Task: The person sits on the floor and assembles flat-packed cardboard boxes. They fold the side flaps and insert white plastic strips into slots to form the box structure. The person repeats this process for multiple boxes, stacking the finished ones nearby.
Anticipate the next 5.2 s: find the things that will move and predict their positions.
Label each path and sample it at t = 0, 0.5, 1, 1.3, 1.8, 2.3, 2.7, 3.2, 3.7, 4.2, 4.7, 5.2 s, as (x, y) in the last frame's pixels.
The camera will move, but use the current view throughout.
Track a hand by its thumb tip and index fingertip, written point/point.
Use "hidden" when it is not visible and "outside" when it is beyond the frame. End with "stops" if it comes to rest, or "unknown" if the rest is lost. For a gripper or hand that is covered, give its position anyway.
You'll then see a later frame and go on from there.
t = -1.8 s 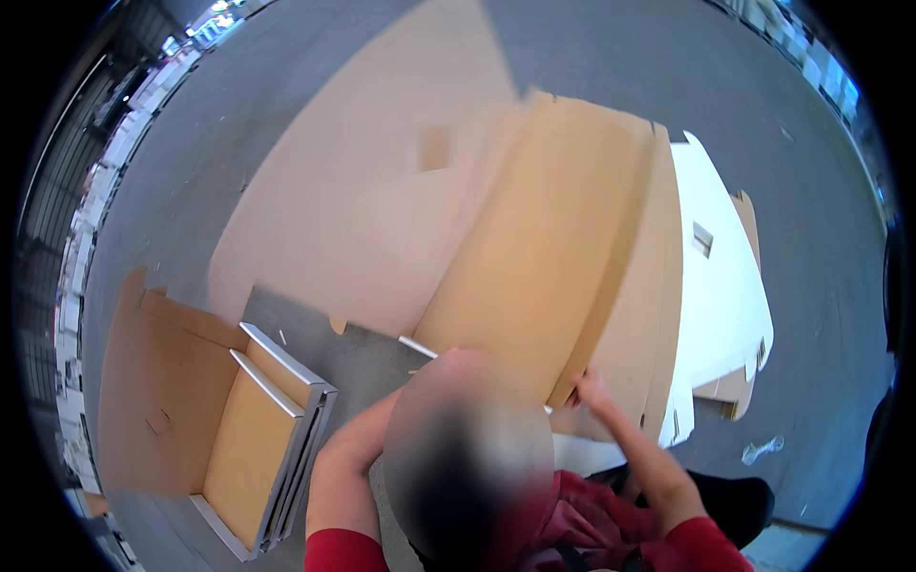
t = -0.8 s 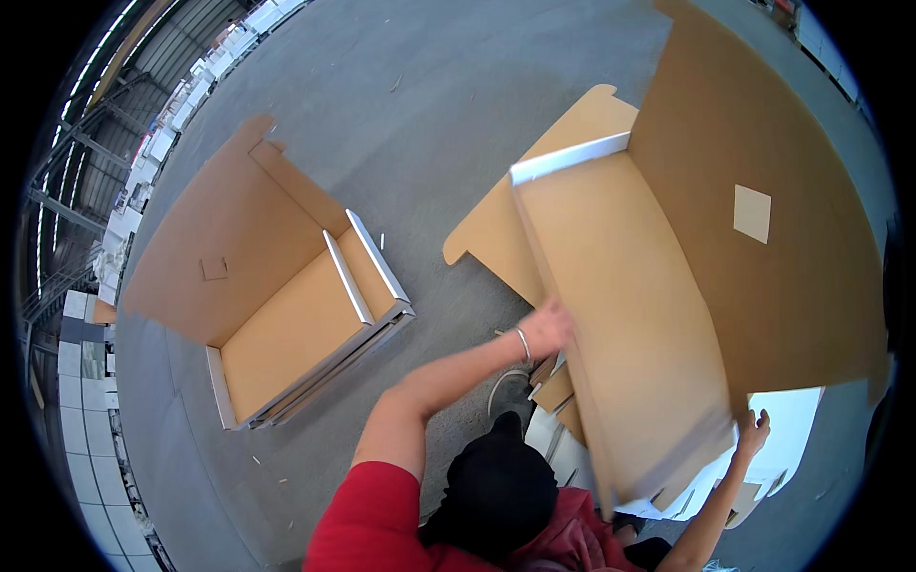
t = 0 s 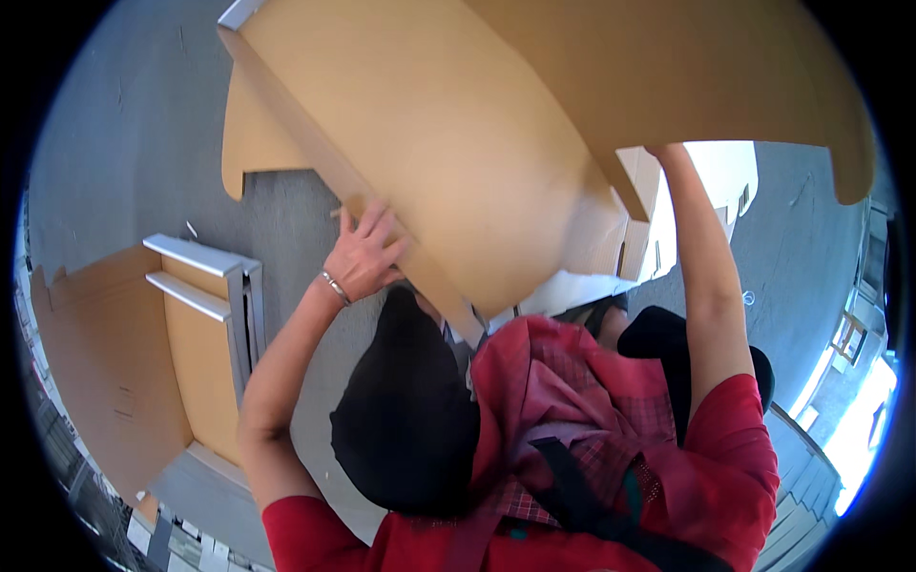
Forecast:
large brown and white cardboard box: (515, 114) (496, 113) (490, 96) (467, 88) (464, 84) (466, 83) (460, 87) (459, 83) (451, 36) (480, 72) (484, 76) (421, 76)
left hand: (396, 271)/(406, 243) (403, 251)/(408, 232) (390, 267)/(396, 251) (388, 197)/(379, 195) (393, 190)/(388, 171) (399, 184)/(401, 161) (422, 248)/(419, 211) (393, 245)/(396, 208) (369, 171)/(377, 159) (444, 228)/(442, 235) (471, 238)/(478, 212) (476, 250)/(483, 234)
right hand: (619, 111)/(617, 105) (618, 143)/(608, 135) (590, 124)/(588, 115) (566, 137)/(568, 121) (566, 144)/(560, 132) (551, 128)/(545, 126) (547, 111)/(552, 116) (553, 127)/(550, 129) (573, 104)/(557, 94) (571, 158)/(602, 137) (569, 154)/(595, 141) (537, 216)/(528, 201)

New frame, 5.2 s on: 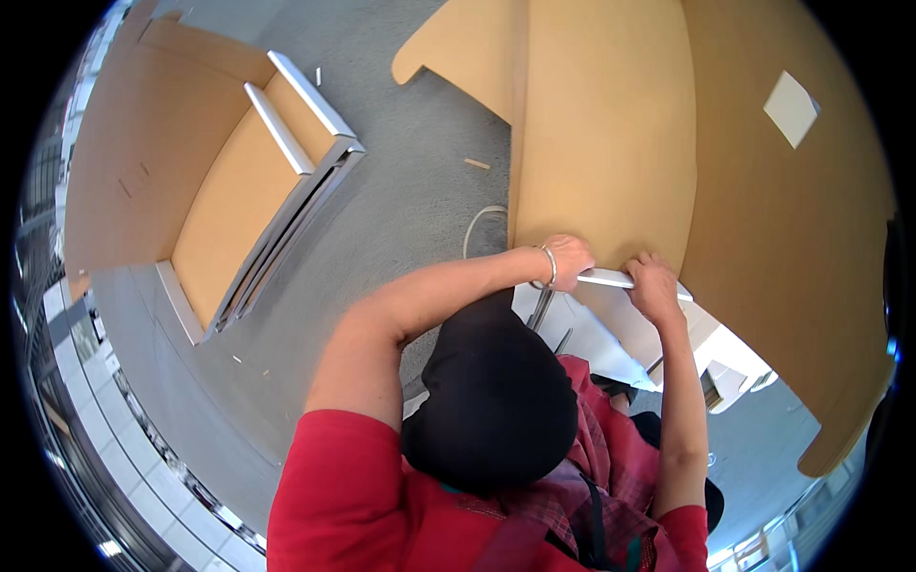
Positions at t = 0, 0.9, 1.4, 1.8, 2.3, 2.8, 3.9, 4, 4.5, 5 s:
large brown and white cardboard box: (658, 129) (690, 124) (653, 111) (382, 23) (154, 187) (179, 212) (210, 170) stops
large brown and white cardboard box: (472, 57) (472, 57) (472, 57) (472, 57) (472, 57) (472, 57) (651, 158) (645, 152) (642, 158) (649, 162)
left hand: (568, 281)/(581, 272) (588, 267)/(586, 246) (520, 136)/(510, 123) (390, 177)/(370, 167) (277, 246)/(269, 248) (243, 221)/(251, 228) (351, 209)/(324, 181) (470, 214)/(464, 180) (556, 218)/(540, 194) (597, 205)/(591, 208)
right hand: (630, 288)/(631, 272) (634, 279)/(622, 276) (642, 292)/(633, 290) (652, 187)/(651, 187) (511, 198)/(470, 167) (585, 299)/(587, 277) (694, 338)/(709, 333) (693, 336)/(703, 332) (704, 345)/(711, 334) (720, 338)/(734, 339)

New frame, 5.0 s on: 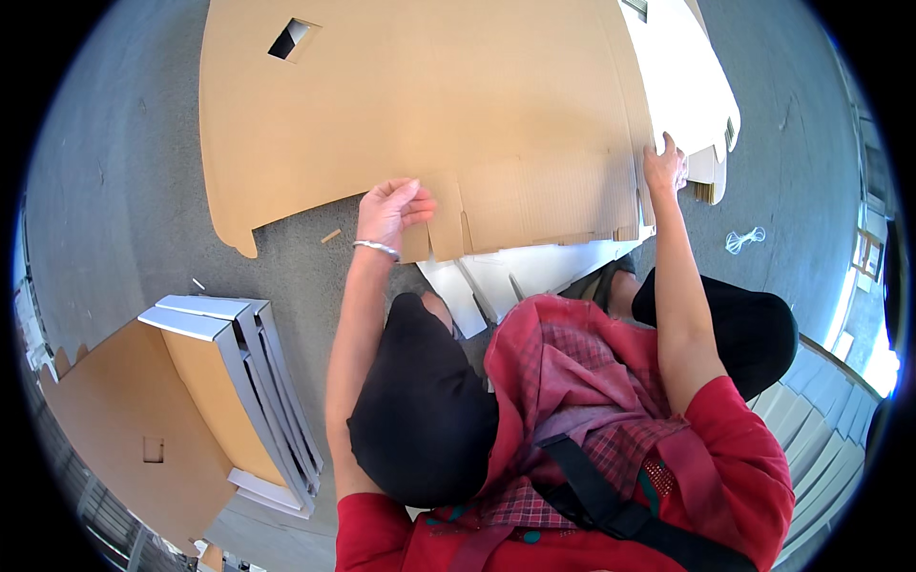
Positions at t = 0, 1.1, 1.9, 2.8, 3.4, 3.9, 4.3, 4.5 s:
large brown and white cardboard box: (437, 93) (391, 76) (333, 89) (335, 128) (335, 102) (342, 94) (334, 102) (331, 105)
left hand: (412, 183)/(413, 188) (271, 178)/(272, 170) (217, 152)/(217, 126) (347, 219)/(336, 216) (313, 192)/(308, 185) (334, 198)/(329, 186) (323, 200)/(320, 206) (338, 194)/(334, 197)
right hand: (646, 147)/(661, 135) (601, 80)/(606, 54) (662, 86)/(641, 64) (508, 164)/(522, 156) (515, 123)/(505, 103) (517, 147)/(480, 103) (498, 195)/(486, 155) (495, 196)/(490, 154)

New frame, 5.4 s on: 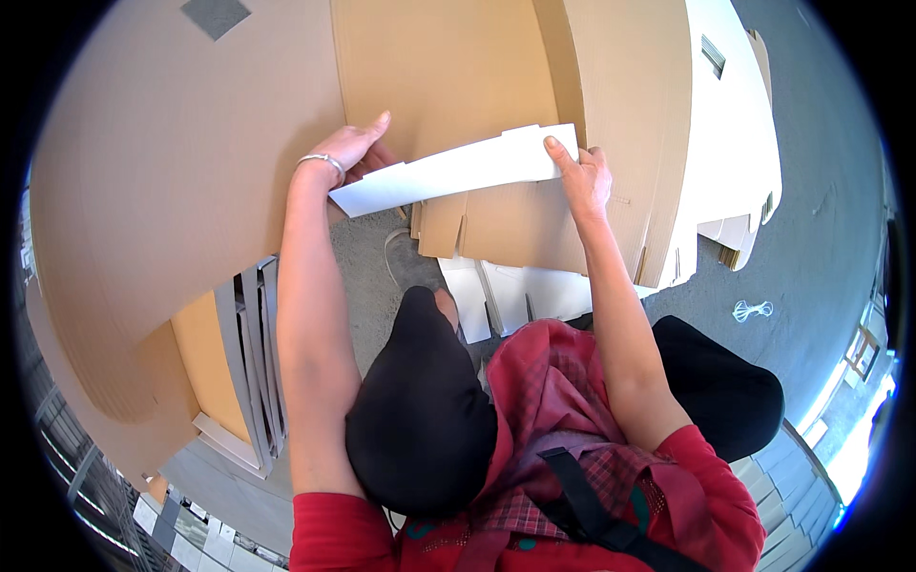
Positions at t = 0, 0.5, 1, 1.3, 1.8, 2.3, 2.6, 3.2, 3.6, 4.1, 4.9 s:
large brown and white cardboard box: (394, 79) (387, 64) (384, 75) (401, 86) (395, 99) (406, 110) (405, 106) (407, 96) (412, 104) (437, 74) (535, 55)
left hand: (398, 125)/(387, 162) (410, 188)/(409, 158) (408, 206)/(410, 197) (432, 208)/(435, 202) (440, 216)/(447, 211) (395, 227)/(408, 224) (412, 226)/(420, 223) (466, 237)/(479, 227) (486, 243)/(504, 238) (489, 257)/(487, 256) (534, 228)/(552, 213)
right hand: (545, 143)/(566, 173) (546, 149)/(571, 166) (545, 228)/(574, 200) (507, 214)/(494, 193) (513, 224)/(499, 214) (536, 220)/(526, 215) (531, 226)/(526, 219) (583, 130)/(595, 126) (580, 149)/(590, 148) (587, 191)/(592, 190) (697, 124)/(722, 110)

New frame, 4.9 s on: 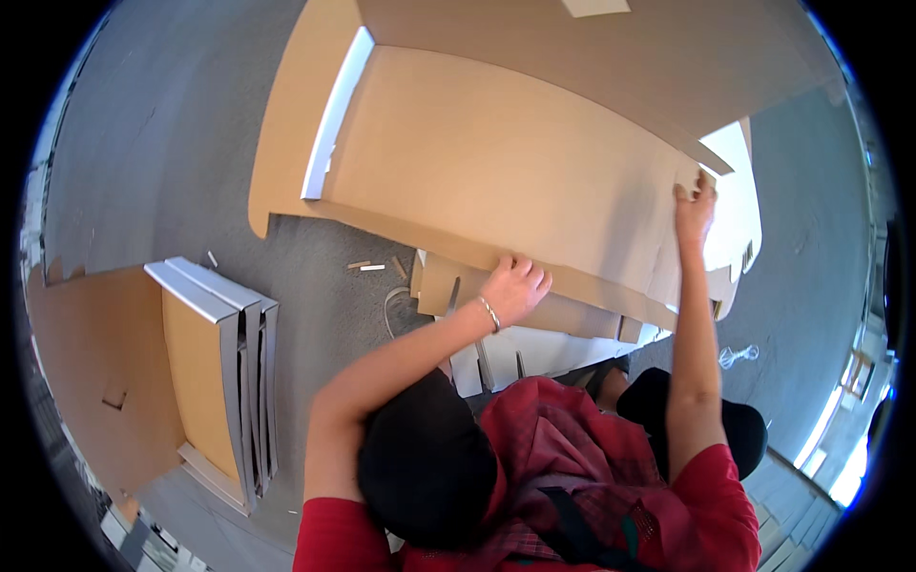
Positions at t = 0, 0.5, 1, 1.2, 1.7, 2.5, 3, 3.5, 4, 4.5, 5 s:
large brown and white cardboard box: (530, 129) (535, 145) (507, 154) (503, 150) (486, 155) (479, 150) (470, 155) (474, 149) (474, 149) (489, 154) (494, 172)
left hand: (525, 290)/(541, 277) (433, 270)/(449, 244) (433, 317)/(442, 299) (388, 284)/(395, 267) (389, 298)/(394, 283) (383, 245)/(379, 246) (396, 257)/(389, 245) (376, 300)/(397, 275) (378, 299)/(401, 264) (377, 315)/(409, 266) (406, 332)/(424, 297)
right hand: (676, 185)/(698, 169) (646, 176)/(654, 162) (618, 174)/(619, 177) (592, 167)/(594, 172) (573, 176)/(573, 182) (552, 199)/(556, 206) (541, 183)/(534, 196) (537, 179)/(531, 193) (552, 177)/(565, 182) (574, 191)/(582, 201) (571, 224)/(572, 219)

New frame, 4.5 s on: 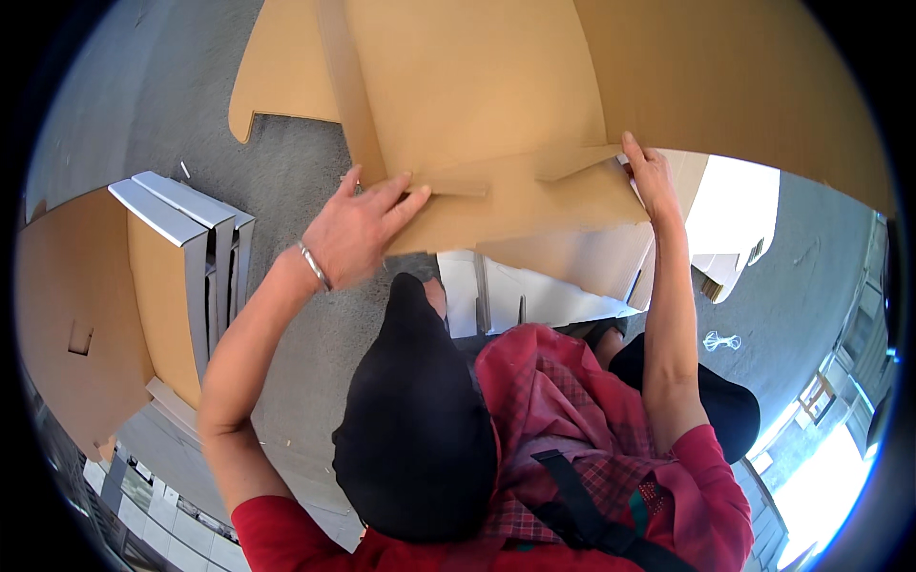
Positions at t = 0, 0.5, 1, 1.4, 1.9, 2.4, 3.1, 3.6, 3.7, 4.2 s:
large brown and white cardboard box: (537, 71) (537, 93) (540, 80) (535, 67) (529, 60) (525, 50) (531, 77) (524, 99) (521, 98) (521, 108)
left hand: (371, 241)/(419, 186) (404, 264)/(432, 225) (404, 237)/(416, 209) (405, 201)/(397, 188) (452, 208)/(469, 169) (474, 191)/(488, 158) (473, 216)/(478, 201) (473, 257)/(479, 246) (468, 261)/(473, 247) (467, 258)/(465, 246)
right hand: (620, 136)/(619, 149) (609, 171)/(606, 164) (646, 194)/(619, 161) (603, 148)/(617, 143) (601, 141)/(621, 136) (551, 190)/(548, 135) (548, 201)/(538, 183) (538, 242)/(533, 227) (535, 249)/(526, 237) (511, 266)/(503, 235)

